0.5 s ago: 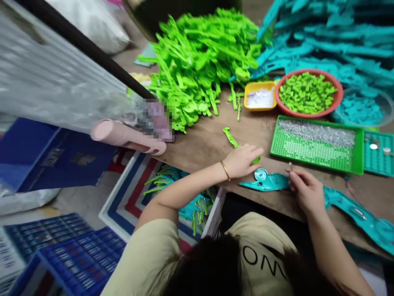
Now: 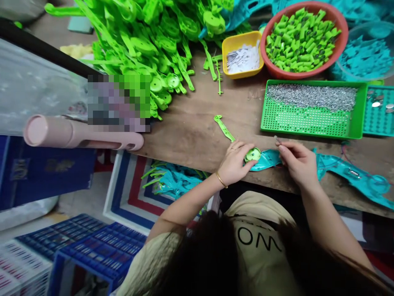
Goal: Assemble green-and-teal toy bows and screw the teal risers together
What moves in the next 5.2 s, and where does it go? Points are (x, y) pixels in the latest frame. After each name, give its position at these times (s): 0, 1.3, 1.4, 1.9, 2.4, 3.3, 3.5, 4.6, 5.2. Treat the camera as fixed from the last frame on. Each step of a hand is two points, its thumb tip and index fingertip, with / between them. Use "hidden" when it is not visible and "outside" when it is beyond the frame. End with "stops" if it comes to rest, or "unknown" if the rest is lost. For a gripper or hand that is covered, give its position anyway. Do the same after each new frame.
green bow limb with round hub: (235, 142) (230, 137) (230, 137) (231, 136) (231, 136) (232, 136) (233, 134) (232, 152) (231, 151)
teal bow riser: (321, 164) (321, 164) (321, 164) (321, 164) (321, 164) (321, 164) (321, 164) (322, 156) (323, 156)
small metal wire spring: (278, 141) (231, 141) (232, 141) (232, 139) (231, 135) (233, 139) (233, 136) hidden hidden
left hand: (257, 161)/(258, 147) (223, 129)/(226, 129) (223, 129)/(226, 129) (225, 128)/(227, 128) (224, 127)/(226, 130) (224, 127)/(227, 130) (227, 126)/(228, 129) (224, 152)/(230, 146) (223, 152)/(228, 148)
right hand: (278, 148)/(276, 145) (233, 152)/(234, 147) (234, 153)/(234, 147) (235, 152)/(235, 147) (236, 153)/(234, 147) (237, 150)/(236, 146) (237, 150)/(236, 146) (243, 163)/(241, 160) (243, 160)/(241, 159)

